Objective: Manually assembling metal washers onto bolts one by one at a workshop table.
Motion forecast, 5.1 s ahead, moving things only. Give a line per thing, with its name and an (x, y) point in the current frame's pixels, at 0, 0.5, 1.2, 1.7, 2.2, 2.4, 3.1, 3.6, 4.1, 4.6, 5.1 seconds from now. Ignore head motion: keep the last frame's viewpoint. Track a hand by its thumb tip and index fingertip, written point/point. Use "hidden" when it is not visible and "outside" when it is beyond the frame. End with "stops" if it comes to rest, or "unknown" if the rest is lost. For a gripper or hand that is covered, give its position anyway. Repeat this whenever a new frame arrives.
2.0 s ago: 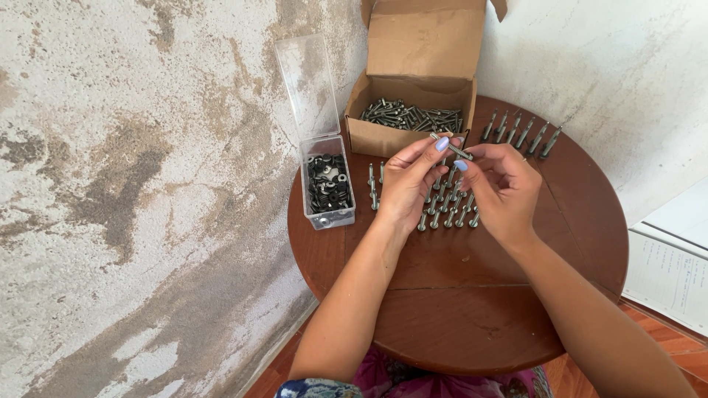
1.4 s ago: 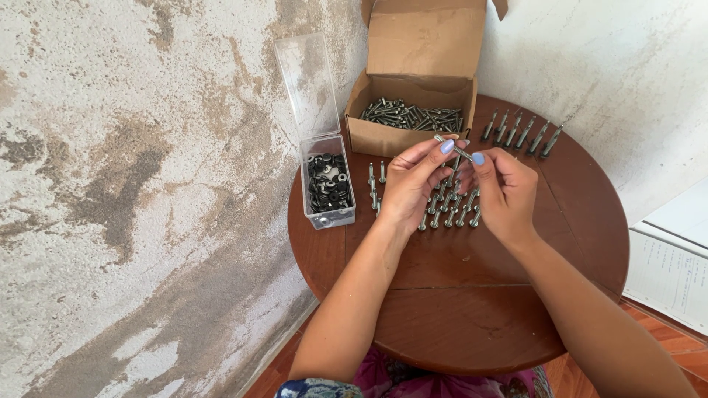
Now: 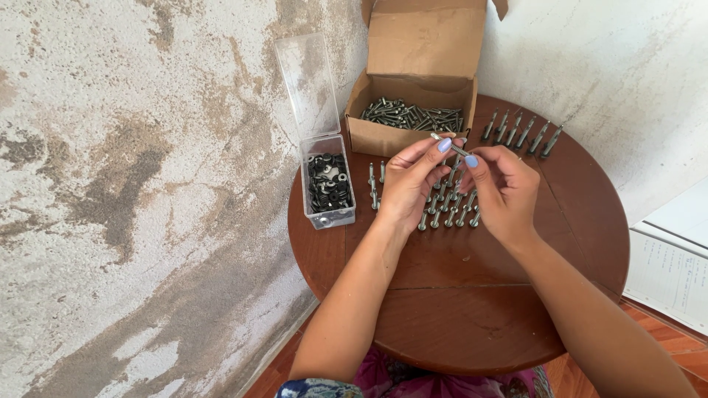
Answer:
right hand: (472, 155)/(464, 159) (479, 152)/(461, 173) (460, 160)/(467, 156) (462, 158)/(469, 153) (475, 152)/(460, 167) (480, 152)/(462, 169) (463, 158)/(469, 155) (475, 154)/(462, 168) (459, 162)/(474, 154) (462, 162)/(474, 154) (478, 154)/(462, 170)

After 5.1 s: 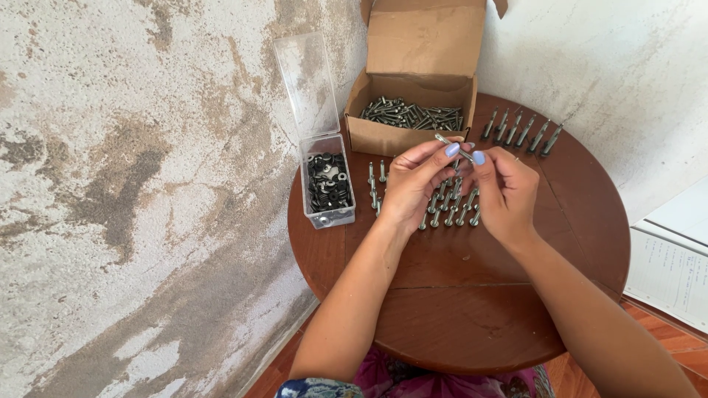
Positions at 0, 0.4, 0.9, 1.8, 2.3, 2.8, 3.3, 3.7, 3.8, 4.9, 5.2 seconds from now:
right hand: (478, 152)/(462, 169) (464, 159)/(468, 154) (460, 159)/(469, 155) (457, 165)/(474, 151) (462, 157)/(463, 155) (476, 153)/(458, 170) (463, 160)/(474, 150) (472, 158)/(467, 155) (474, 159)/(464, 160) (460, 163)/(470, 153) (469, 158)/(465, 156)

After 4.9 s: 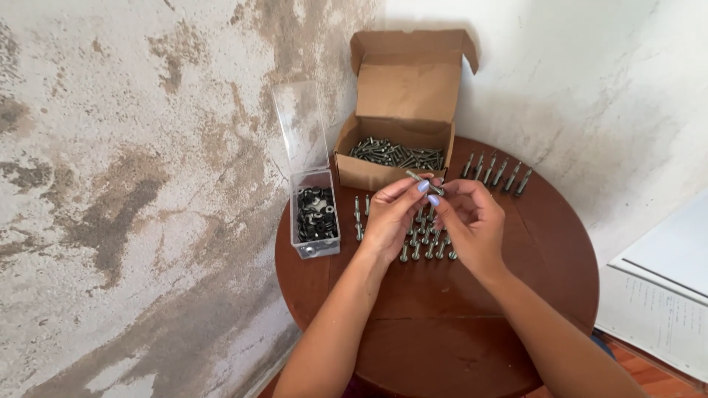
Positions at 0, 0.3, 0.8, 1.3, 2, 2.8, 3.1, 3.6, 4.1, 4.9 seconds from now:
right hand: (436, 199)/(444, 190) (443, 195)/(440, 193) (452, 188)/(434, 198) (438, 196)/(445, 190) (456, 184)/(436, 196) (444, 192)/(436, 194) (452, 188)/(433, 199) (441, 193)/(441, 188) (439, 195)/(436, 191) (439, 197)/(442, 187)

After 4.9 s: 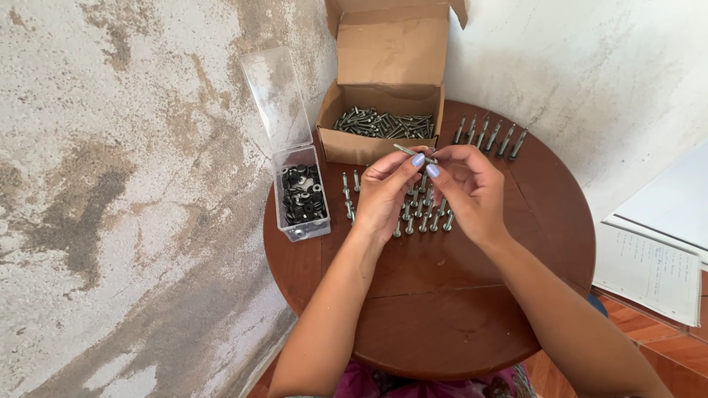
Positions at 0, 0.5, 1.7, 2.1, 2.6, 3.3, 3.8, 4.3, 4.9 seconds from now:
right hand: (433, 168)/(435, 157) (432, 167)/(433, 160) (442, 164)/(436, 158) (437, 166)/(432, 161) (444, 159)/(428, 172) (432, 168)/(433, 158) (443, 158)/(428, 169) (444, 158)/(426, 165) (430, 172)/(433, 160)

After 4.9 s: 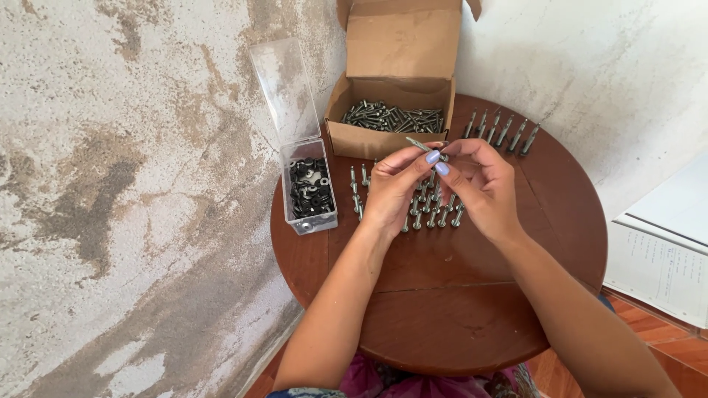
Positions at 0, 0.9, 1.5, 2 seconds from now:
right hand: (441, 167)/(444, 155) (459, 151)/(436, 166) (454, 155)/(440, 159) (452, 158)/(432, 156)

